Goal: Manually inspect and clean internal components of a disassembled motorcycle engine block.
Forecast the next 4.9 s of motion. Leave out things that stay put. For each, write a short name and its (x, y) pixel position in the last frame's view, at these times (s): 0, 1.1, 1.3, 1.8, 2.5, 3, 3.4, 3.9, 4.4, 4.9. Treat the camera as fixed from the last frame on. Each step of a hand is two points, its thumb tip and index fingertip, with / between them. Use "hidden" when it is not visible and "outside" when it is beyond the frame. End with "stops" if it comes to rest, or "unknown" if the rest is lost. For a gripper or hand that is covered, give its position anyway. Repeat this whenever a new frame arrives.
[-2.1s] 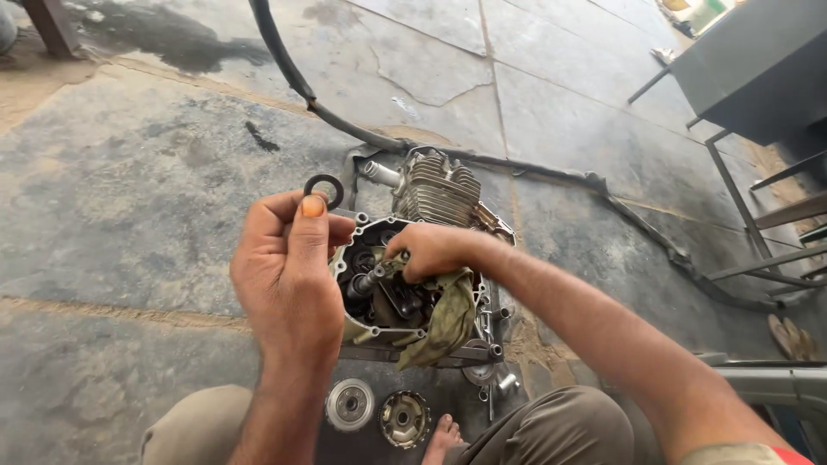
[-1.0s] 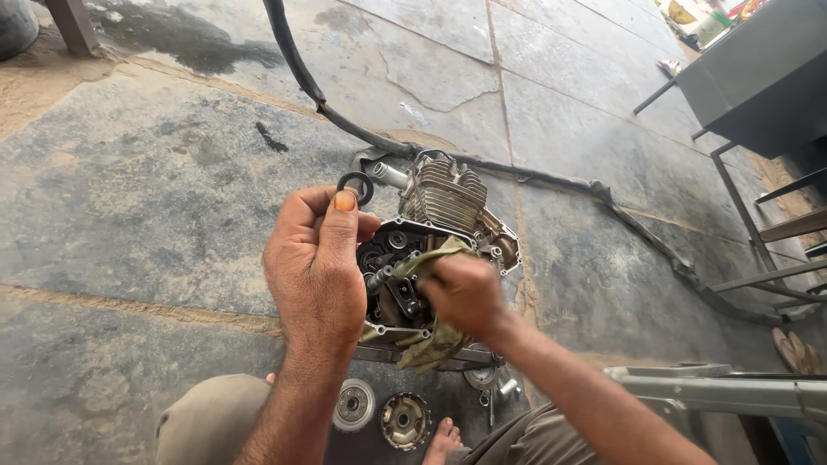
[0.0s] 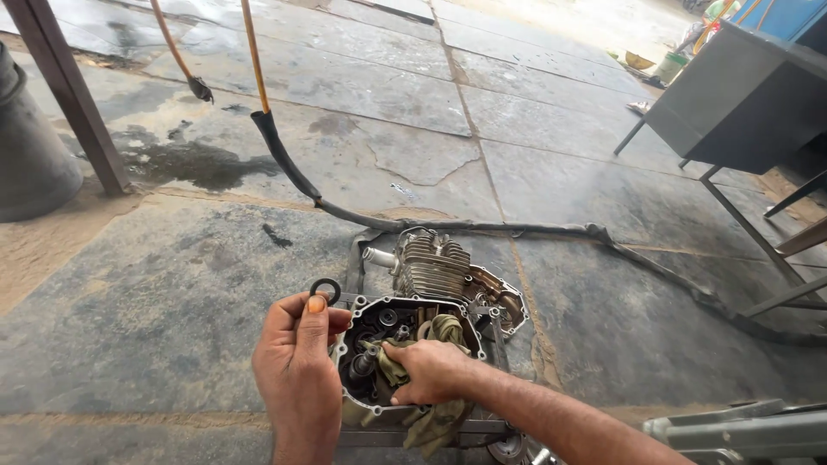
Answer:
dark metal washer: (324, 292) (308, 288) (313, 287) (320, 292) (326, 293) (331, 291) (325, 292) (332, 289) (325, 291) (318, 295)
olive green rag: (437, 381) (449, 401) (443, 390) (442, 389) (449, 395) (450, 392) (454, 392) (449, 394) (460, 397) (453, 391)
left hand: (314, 302)/(329, 302) (295, 300)/(307, 299) (301, 298)/(313, 299) (307, 302)/(319, 300) (314, 303)/(324, 301) (315, 302)/(327, 302) (312, 299)/(326, 301) (319, 299)/(332, 299) (313, 303)/(326, 303) (304, 305)/(315, 305)
right hand: (399, 402)/(387, 340) (438, 347)/(438, 362) (426, 309)/(438, 324) (435, 361)/(409, 341) (433, 355)/(417, 339) (429, 367)/(412, 346) (439, 377)/(438, 340) (428, 369)/(403, 357) (433, 334)/(433, 326) (420, 333)/(400, 340)

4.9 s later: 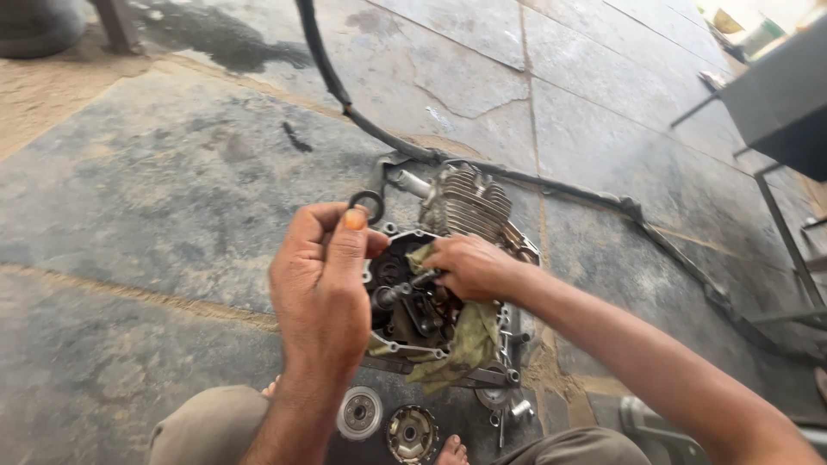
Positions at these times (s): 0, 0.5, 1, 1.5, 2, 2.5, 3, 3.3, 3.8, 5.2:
dark metal washer: (367, 207) (388, 211) (383, 216) (383, 213) (379, 210) (372, 212) (378, 213) (398, 225) (436, 264) (476, 291)
olive green rag: (469, 333) (457, 343) (456, 347) (450, 344) (454, 348) (457, 354) (467, 346) (538, 314) (515, 332) (487, 329)
left hand: (351, 215)/(361, 218) (376, 217)/(386, 223) (370, 223)/(380, 229) (370, 223)/(379, 223) (368, 219)/(377, 222) (359, 220)/(372, 226) (364, 224)/(375, 226) (386, 234)/(398, 230) (428, 267)/(429, 273) (337, 361)/(329, 347)
right hand: (446, 271)/(423, 273) (456, 309)/(427, 288) (456, 294)/(445, 273) (444, 293)/(415, 282) (416, 312)/(419, 276) (410, 325)/(428, 308) (464, 285)/(464, 288) (581, 243)/(572, 236) (529, 287)/(514, 272) (484, 294)/(474, 306)

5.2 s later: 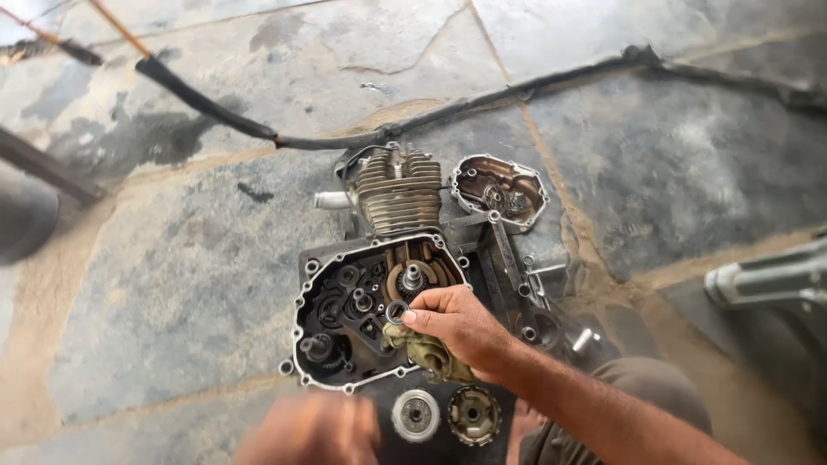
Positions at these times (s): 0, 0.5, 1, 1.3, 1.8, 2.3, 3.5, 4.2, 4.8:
dark metal washer: (398, 313) (405, 309) (399, 309) (396, 308) (398, 328) (390, 327) (361, 312) stops
olive green rag: (424, 349) (436, 353) (426, 352) (425, 351) (439, 299) (425, 300) (438, 323) (410, 319) (390, 317)
right hand: (405, 313)/(404, 328) (412, 314)/(410, 328) (408, 315)/(407, 326) (405, 317)/(403, 328) (412, 329)/(412, 322) (409, 331)/(403, 328) (382, 342)/(381, 307) (371, 325)/(368, 301) (382, 326)/(371, 298)

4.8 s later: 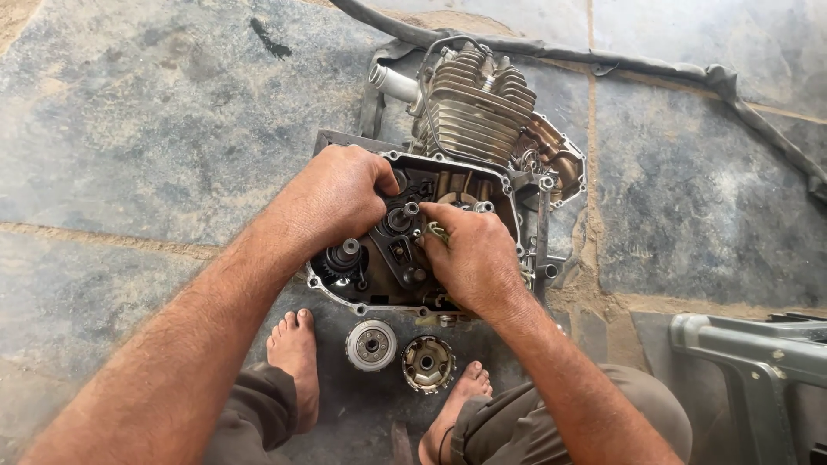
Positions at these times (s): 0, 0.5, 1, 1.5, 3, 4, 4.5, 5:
dark metal washer: (399, 221) (405, 217) (409, 216) (410, 212) (421, 208) stops
olive green rag: (438, 232) (464, 242) (505, 251) (507, 248) (789, 273) outside outside (578, 448)
left hand: (377, 207)/(394, 191) (368, 219)/(398, 205) (376, 219)/(399, 196) (379, 228)/(399, 200) (393, 153)/(387, 131) outside/(558, 444) outside outside
right hand: (427, 238)/(423, 204) (443, 246)/(437, 220) (460, 258)/(454, 224) (462, 253)/(458, 220) outside (660, 404)/(670, 376) (693, 461)/(707, 430) (683, 415)/(684, 396)

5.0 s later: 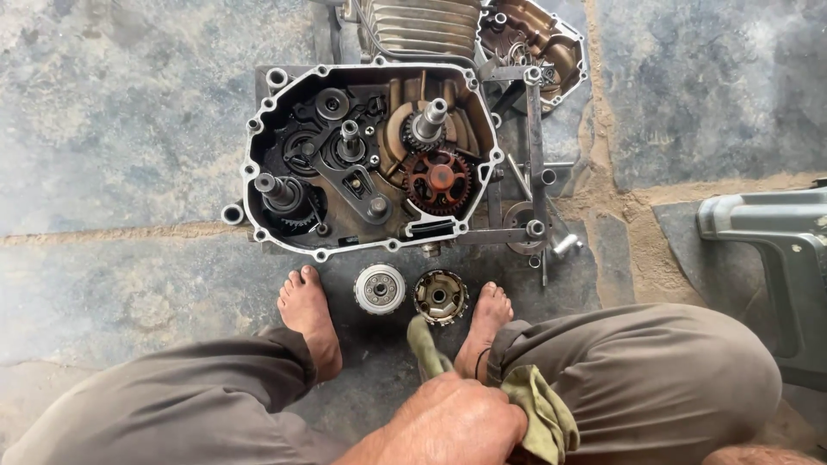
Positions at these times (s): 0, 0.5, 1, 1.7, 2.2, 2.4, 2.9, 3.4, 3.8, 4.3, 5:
olive green rag: (530, 407) (526, 406) (528, 388) (529, 300) (488, 291) stops
steel sleeve bushing: (548, 177) (548, 177) (548, 177) (548, 177) (548, 177) (548, 177) (548, 177) (539, 161) (610, 100) (444, 85) (536, 19)
right hand: (704, 328)/(705, 309) (777, 358)/(770, 336) (721, 350)/(703, 313) (555, 329)/(553, 308) (453, 318)/(445, 267) (424, 318)/(418, 272) (529, 202)/(546, 203) (518, 175)/(534, 170) (597, 104)/(592, 114) (508, 75)/(477, 90) (592, 43)/(578, 24)

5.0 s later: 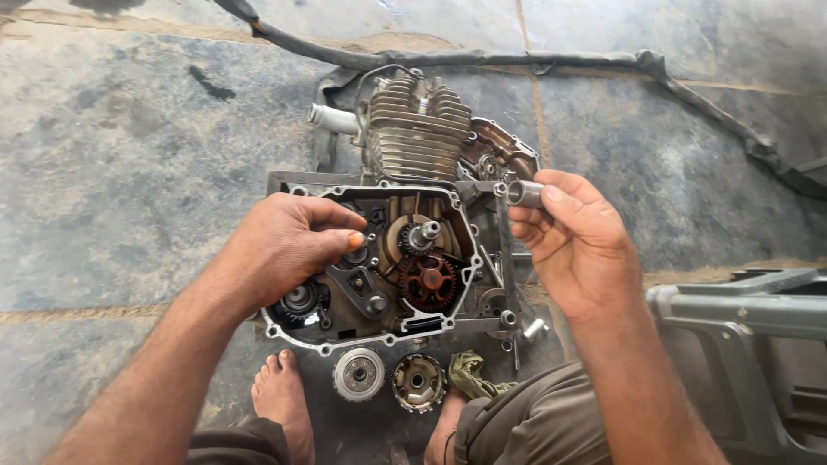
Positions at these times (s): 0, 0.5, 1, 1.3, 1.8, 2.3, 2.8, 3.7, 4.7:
steel sleeve bushing: (526, 194) (639, 170) (654, 175) (648, 177) (603, 182) (618, 176) (573, 194) (633, 191) (524, 226)
left hand: (356, 242)/(359, 229) (355, 245)/(359, 230) (338, 245)/(351, 228) (340, 249)/(351, 229) (352, 246)/(363, 226) (356, 246)/(357, 232) (352, 252)/(357, 234) (344, 249)/(348, 232) (349, 245)/(349, 233)
right hand: (558, 193)/(547, 178) (647, 186)/(654, 166) (654, 190)/(661, 167) (643, 190)/(649, 167) (614, 188)/(608, 165) (629, 183)/(626, 164) (578, 196)/(581, 177) (655, 183)/(650, 163) (518, 227)/(519, 195)

